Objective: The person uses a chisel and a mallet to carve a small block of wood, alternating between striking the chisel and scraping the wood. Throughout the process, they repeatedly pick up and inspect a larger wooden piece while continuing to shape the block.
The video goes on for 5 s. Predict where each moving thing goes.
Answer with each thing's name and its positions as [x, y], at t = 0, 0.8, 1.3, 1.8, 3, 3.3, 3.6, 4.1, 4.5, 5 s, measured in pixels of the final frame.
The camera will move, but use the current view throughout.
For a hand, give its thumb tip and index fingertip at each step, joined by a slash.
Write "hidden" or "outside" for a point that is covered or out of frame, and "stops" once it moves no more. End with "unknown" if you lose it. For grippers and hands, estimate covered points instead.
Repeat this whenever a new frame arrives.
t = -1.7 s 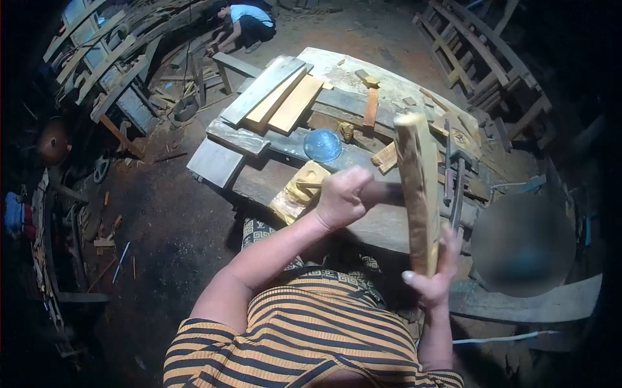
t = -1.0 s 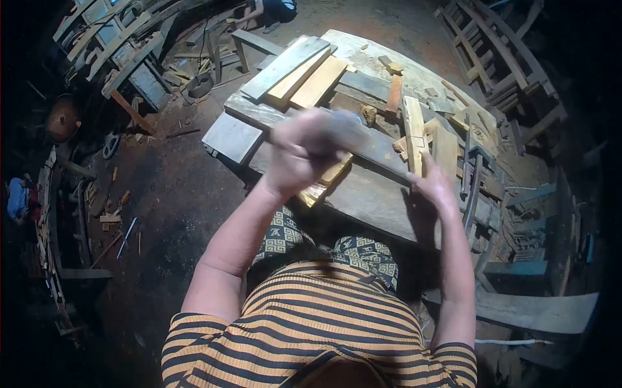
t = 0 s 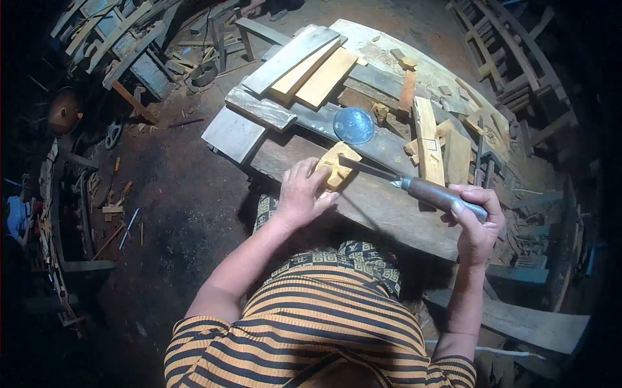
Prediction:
wooden-handled chisel: [412, 185] [395, 178] [394, 175] [403, 173] [399, 168] [399, 172] [332, 120] [365, 222] [402, 193] [436, 178]
long wooden mallet stick with blue marking: [429, 143] [429, 143] [429, 143] [429, 132] [551, 232] [490, 190] [465, 148] [433, 139] stops
left hand: [333, 196]/[328, 170] [333, 194]/[317, 160] [418, 191]/[418, 162] [420, 185]/[419, 166] [416, 178]/[418, 163] [412, 177]/[418, 163] [375, 119]/[362, 119] [380, 234]/[386, 219] [399, 225]/[411, 202] [332, 198]/[327, 172]
right hand: [457, 206]/[464, 194] [431, 192]/[438, 183] [431, 183]/[437, 174] [414, 175]/[434, 151] [503, 247]/[533, 229] [459, 242]/[491, 204] [444, 179]/[468, 155] [437, 191]/[431, 181] [419, 246]/[433, 209] [464, 240]/[475, 210]

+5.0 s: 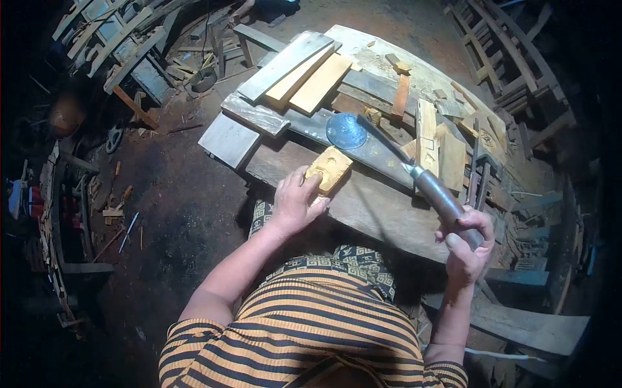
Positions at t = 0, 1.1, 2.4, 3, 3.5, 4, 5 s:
wooden-handled chisel: [424, 180] [424, 153] [395, 174] [378, 159] [399, 150] [398, 144] [396, 150]
long wooden mallet stick with blue marking: [427, 144] [427, 144] [427, 144] [427, 144] [427, 144] [433, 150] [494, 164]
small carved yellow wood block: [326, 174] [279, 176] [330, 179] [335, 177] [322, 182] stops
left hand: [324, 202]/[319, 177] [268, 199]/[262, 171] [318, 201]/[306, 146] [339, 186]/[334, 125] [396, 177]/[415, 150] [400, 169]/[408, 148] [401, 174]/[407, 157]
right hand: [453, 243]/[464, 213] [484, 188]/[480, 170] [449, 185]/[457, 163] [405, 159]/[409, 142] [427, 164]/[438, 131] [419, 173]/[438, 142] [471, 239]/[499, 180]

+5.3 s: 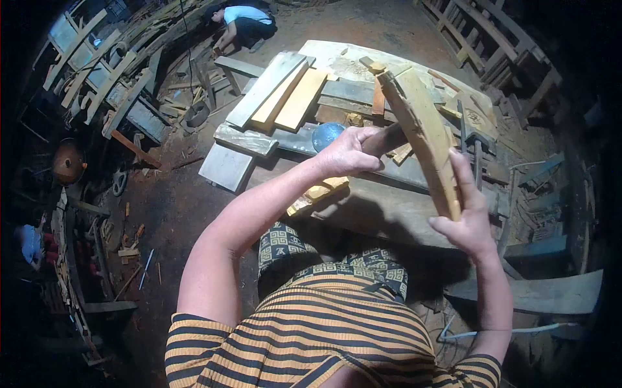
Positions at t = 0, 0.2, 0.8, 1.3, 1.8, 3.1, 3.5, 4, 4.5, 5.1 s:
wooden-handled chisel: [369, 147] [369, 145] [360, 151] [258, 186] [347, 229] [358, 183] [354, 196] [360, 187] [329, 188] [331, 206]
long wooden mallet stick with blue marking: [424, 139] [537, 143] [416, 130] [402, 191] [414, 195] [470, 167] [402, 134] [404, 139] stops
small carved yellow wood block: [319, 193] [319, 193] [319, 193] [319, 193] [319, 193] [319, 193] [319, 193] [319, 193] [314, 185] [318, 179]
left hand: [381, 166]/[383, 150] [376, 165]/[377, 152] [371, 172]/[377, 153] [297, 183]/[285, 172] [359, 240]/[354, 224] [370, 197]/[366, 181] [365, 211]/[364, 188] [370, 202]/[370, 179] [308, 207]/[282, 167] [311, 202]/[289, 174]
right hand: [448, 217]/[462, 151] [496, 198]/[509, 151] [433, 219]/[452, 141] [403, 249]/[423, 201] [408, 250]/[429, 207] [430, 239]/[470, 190] [399, 167]/[417, 136] [394, 242]/[398, 170] [352, 221]/[354, 185] [347, 234]/[355, 212]

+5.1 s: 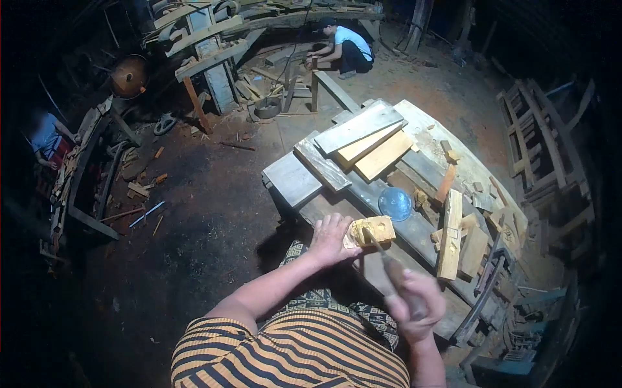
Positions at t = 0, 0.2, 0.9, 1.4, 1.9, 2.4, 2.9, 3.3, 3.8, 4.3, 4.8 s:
wooden-handled chisel: [394, 270] [449, 265] [440, 283] [444, 288] [450, 290] [449, 288] [448, 284] [462, 261] [421, 238] [417, 241] [400, 234]
small carved yellow wood block: [367, 233] [368, 232] [369, 232] [368, 232] [368, 213] [368, 211] [380, 243] [375, 243] [372, 244] stops
left hand: [356, 251]/[351, 218] [358, 251]/[356, 218] [361, 251]/[365, 228] [362, 252]/[368, 231] [369, 220]/[370, 211] [358, 201]/[374, 205] [370, 257]/[380, 224] [359, 259]/[361, 213] [354, 260]/[356, 211] stops
right hand: [395, 296]/[410, 282] [481, 289]/[485, 277] [431, 289]/[446, 282] [426, 284]/[443, 280] [436, 293]/[451, 286] [436, 293]/[453, 286] [447, 293]/[460, 281] [495, 270]/[497, 258] [444, 234]/[449, 227] [441, 259]/[454, 229] [433, 254]/[418, 232]

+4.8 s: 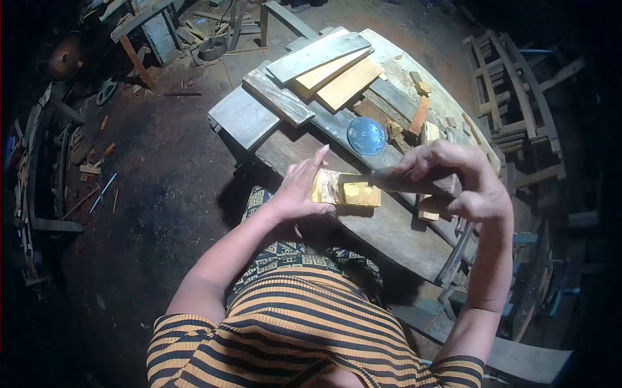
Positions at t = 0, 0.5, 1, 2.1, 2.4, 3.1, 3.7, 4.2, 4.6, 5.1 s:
wooden-handled chisel: [398, 180] [409, 176] [405, 183] [403, 188] [400, 191] [316, 130] [299, 145] [293, 154] [306, 153] [319, 154]
long wooden mallet stick with blue marking: [430, 173] [430, 173] [432, 163] [502, 199] [458, 198] [402, 204] [382, 209] [305, 132] [289, 123] [326, 119]
left hand: [329, 210]/[327, 146] [419, 184]/[419, 160] [414, 192]/[416, 174] [410, 200]/[414, 182] [415, 204]/[416, 185] [343, 133]/[339, 134] [325, 140]/[312, 137] [318, 143]/[312, 131] [327, 152]/[324, 154] [340, 151]/[335, 141]
right hand: [447, 208]/[420, 176] [450, 210]/[439, 154] [413, 199]/[433, 183] [463, 276]/[507, 237] [442, 278]/[485, 235] [395, 265]/[420, 225] [382, 263]/[402, 230] [404, 218]/[413, 159] [398, 194]/[394, 136] [425, 214]/[420, 118]

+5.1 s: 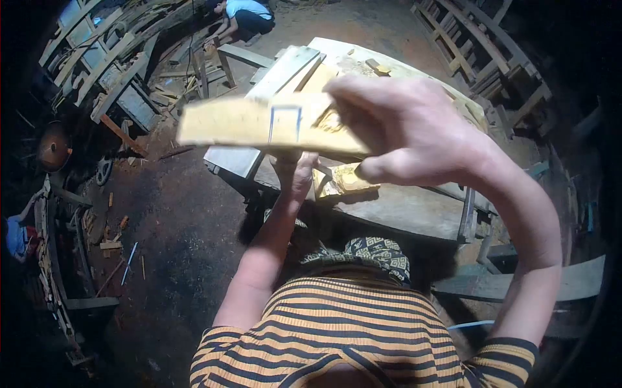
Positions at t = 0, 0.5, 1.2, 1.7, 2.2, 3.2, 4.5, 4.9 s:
wooden-handled chisel: [299, 157] [285, 134] [386, 167] [384, 163] [387, 163] [276, 154] [308, 155] [293, 142]
long wooden mallet stick with blue marking: [282, 124] [379, 186] [423, 158] [533, 191] [448, 163] [389, 189] [288, 127] [395, 145]
left hand: [316, 148]/[309, 142] [298, 126]/[292, 123] [400, 173]/[390, 158] [398, 166]/[393, 156] [403, 168]/[395, 153] [286, 142]/[278, 144] [326, 133]/[321, 141] [314, 136]/[304, 137]
right hand: [376, 160]/[342, 94] [392, 234]/[401, 203] [429, 217]/[431, 187] [495, 236]/[514, 192] [440, 237]/[454, 201] [401, 238]/[409, 217] [370, 155]/[362, 111] [410, 213]/[421, 177]

